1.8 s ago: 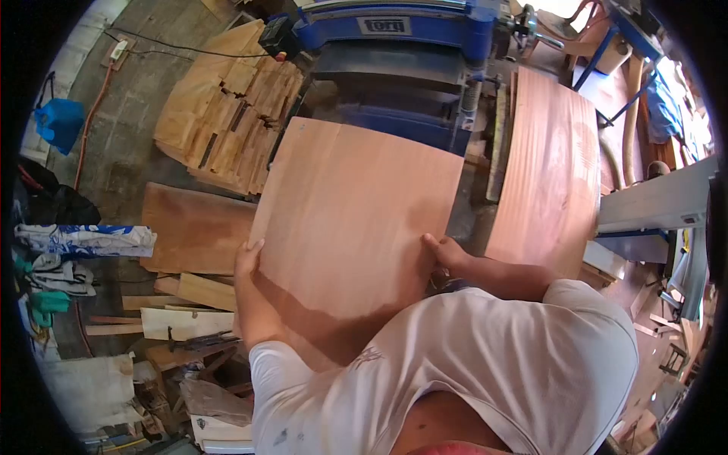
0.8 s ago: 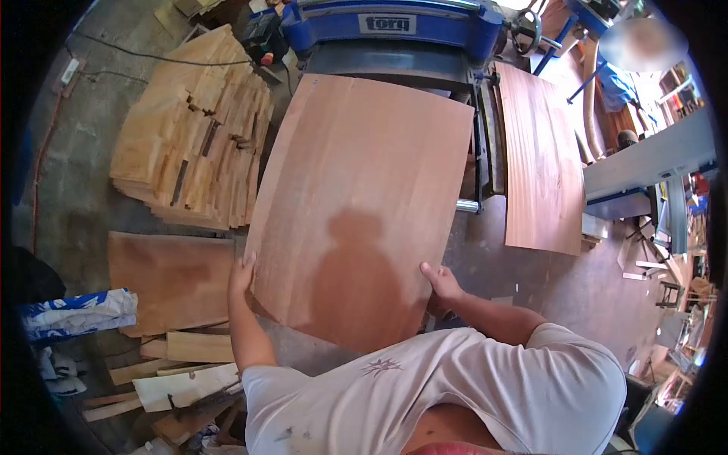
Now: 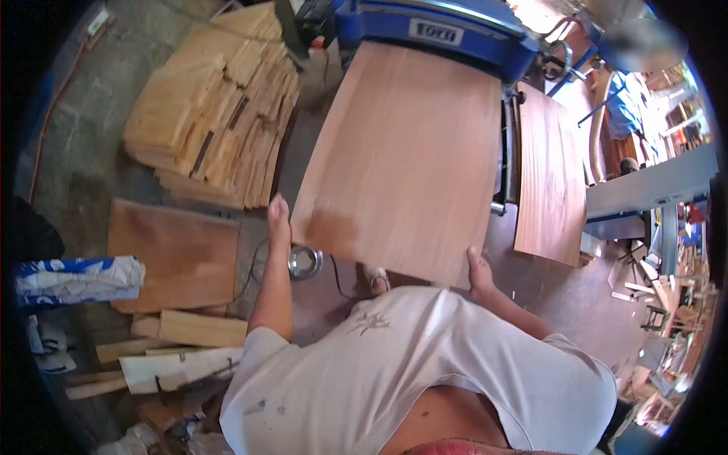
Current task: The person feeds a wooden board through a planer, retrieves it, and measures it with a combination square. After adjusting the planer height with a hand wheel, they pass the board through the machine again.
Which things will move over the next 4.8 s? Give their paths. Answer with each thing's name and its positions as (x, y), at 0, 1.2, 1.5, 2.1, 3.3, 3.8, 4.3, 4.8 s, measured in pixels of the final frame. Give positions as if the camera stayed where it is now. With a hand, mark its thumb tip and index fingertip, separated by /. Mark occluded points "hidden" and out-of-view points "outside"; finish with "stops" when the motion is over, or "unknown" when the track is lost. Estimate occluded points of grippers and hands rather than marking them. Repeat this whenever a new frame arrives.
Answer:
wide wooden board: (404, 157) (412, 144) (430, 136) (434, 124) (427, 116) stops
left hand: (281, 201)/(279, 196) (315, 207)/(310, 211) (329, 190)/(319, 199) (328, 186)/(312, 186) (358, 158)/(349, 129) (359, 155)/(349, 126) stops
right hand: (472, 249)/(461, 251) (482, 251)/(472, 262) (494, 228)/(483, 240) (491, 224)/(482, 236) (467, 238)/(466, 208) (467, 236)/(466, 205) (468, 233)/(467, 204) (469, 224)/(469, 199)

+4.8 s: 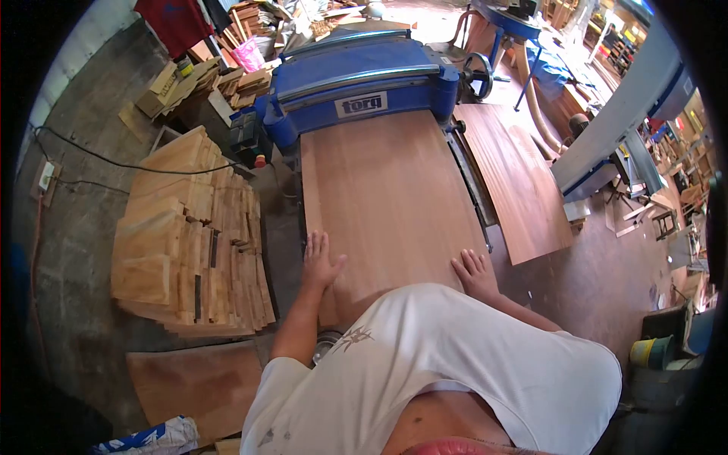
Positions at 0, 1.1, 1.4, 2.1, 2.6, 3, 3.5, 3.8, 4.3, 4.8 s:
wide wooden board: (384, 201) (387, 189) (389, 188) (387, 190) (384, 188) (384, 183) (383, 181) (380, 178) (379, 170) (377, 167)
left hand: (342, 257)/(323, 233) (352, 295)/(344, 272) (349, 299)/(345, 276) (364, 310)/(347, 270) (363, 305)/(346, 264) (360, 294)/(343, 251) (355, 246)/(336, 223) (352, 238)/(334, 214) (350, 222)/(332, 200) (341, 210)/(331, 196)
right hand: (465, 280)/(456, 259) (458, 274)/(455, 252) (458, 273)/(454, 251) (463, 265)/(453, 244) (463, 259)/(452, 239) (458, 256)/(447, 228) (448, 253)/(443, 213) unknown

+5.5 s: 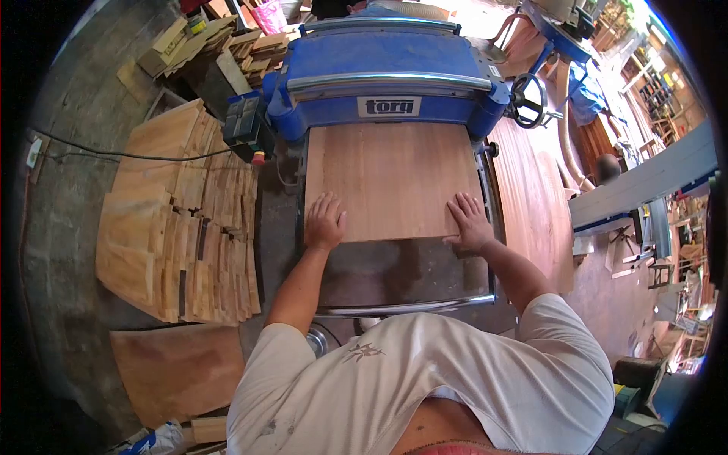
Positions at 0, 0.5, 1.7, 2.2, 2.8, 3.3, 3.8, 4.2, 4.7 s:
wide wooden board: (394, 176) (392, 167) (400, 142) (400, 142) (400, 142) (400, 142) (400, 142) (400, 142) hidden
left hand: (342, 213)/(337, 198) (342, 197)/(337, 186) (338, 234)/(326, 211) (299, 270)/(290, 277) (303, 270)/(299, 280) (301, 263)/(292, 266) stops
right hand: (445, 239)/(453, 201) (445, 226)/(451, 188) (483, 230)/(490, 228) stops

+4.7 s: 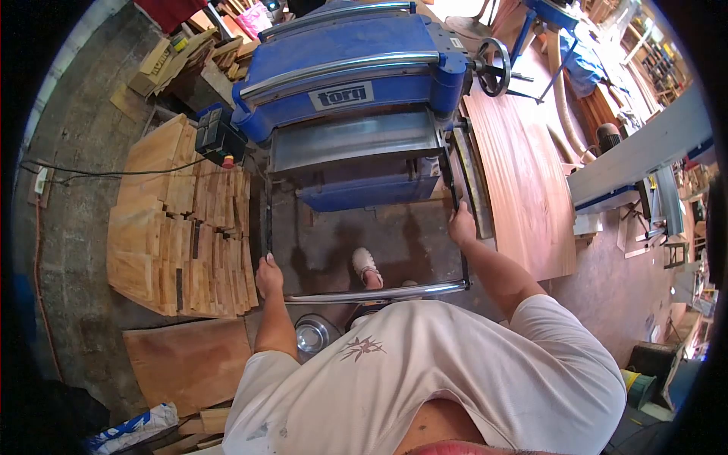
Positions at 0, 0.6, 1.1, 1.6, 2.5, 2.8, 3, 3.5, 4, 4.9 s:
left hand: (269, 255)/(266, 260) (269, 255)/(266, 261) (270, 254)/(266, 259) (269, 255)/(266, 260) (268, 256)/(266, 261) (269, 255)/(270, 262) (270, 257)/(270, 263) (269, 255)/(267, 261) (307, 271)/(293, 267) (342, 271)/(339, 278)
right hand: (453, 211)/(459, 210) (454, 211)/(459, 210) (453, 211)/(459, 210) (454, 216)/(460, 213) (454, 214)/(461, 211) (456, 213)/(462, 209) (468, 214)/(473, 208) (454, 209)/(460, 207) (523, 102)/(530, 82) (514, 68)/(515, 59)

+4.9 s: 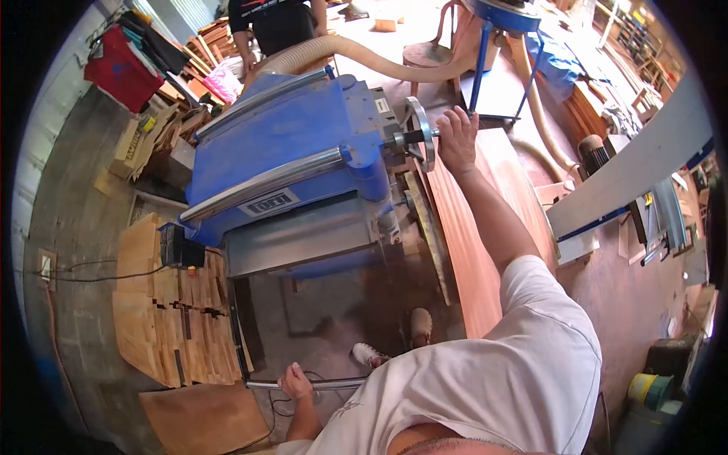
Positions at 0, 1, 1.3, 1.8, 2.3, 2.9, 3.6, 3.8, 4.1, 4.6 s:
wide wooden board: hidden (275, 56) (275, 56) (275, 56) (275, 56) (275, 56) (276, 209) (272, 239) (243, 293) (259, 334)
left hand: (296, 365)/(297, 368) (297, 365)/(298, 370) (296, 365)/(297, 369) (296, 365)/(297, 370) (296, 365)/(297, 368) (193, 315)/(176, 301) (188, 239)/(187, 243) (194, 254)/(191, 263) (214, 317)/(205, 313) (242, 375)/(239, 369)
right hand: (443, 132)/(441, 121) (442, 128)/(440, 117) (434, 103)/(432, 93) (426, 105)/(422, 95) (449, 150)/(461, 134) (400, 311)/(409, 296) (399, 330)/(401, 312) (398, 329)/(399, 313) (431, 296)/(405, 292) (372, 338)/(376, 336)

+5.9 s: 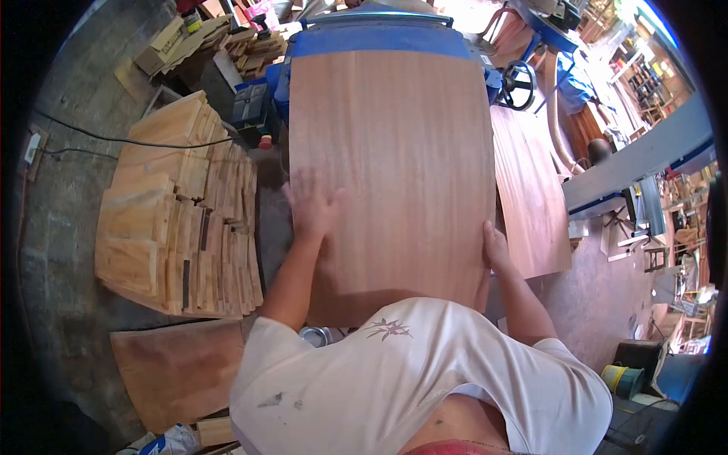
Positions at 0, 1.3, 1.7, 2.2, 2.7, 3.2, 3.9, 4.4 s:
wide wooden board: (392, 176) (420, 238) (405, 234) (402, 233) (404, 227) (390, 216) (393, 207) (392, 209)
left hand: (338, 192)/(313, 165) (382, 291)/(369, 285) (358, 291)/(344, 289) (354, 323)/(342, 327) (358, 331)/(340, 337) (335, 314)/(321, 315) (331, 311)/(323, 319) (332, 317)/(323, 323)
right hand: (487, 223)/(476, 228) (521, 291)/(512, 296) (511, 284)/(505, 288) (500, 281)/(494, 281) (506, 296)/(500, 295) (494, 297)/(484, 298) (493, 299)/(483, 302) (496, 301)/(487, 307)

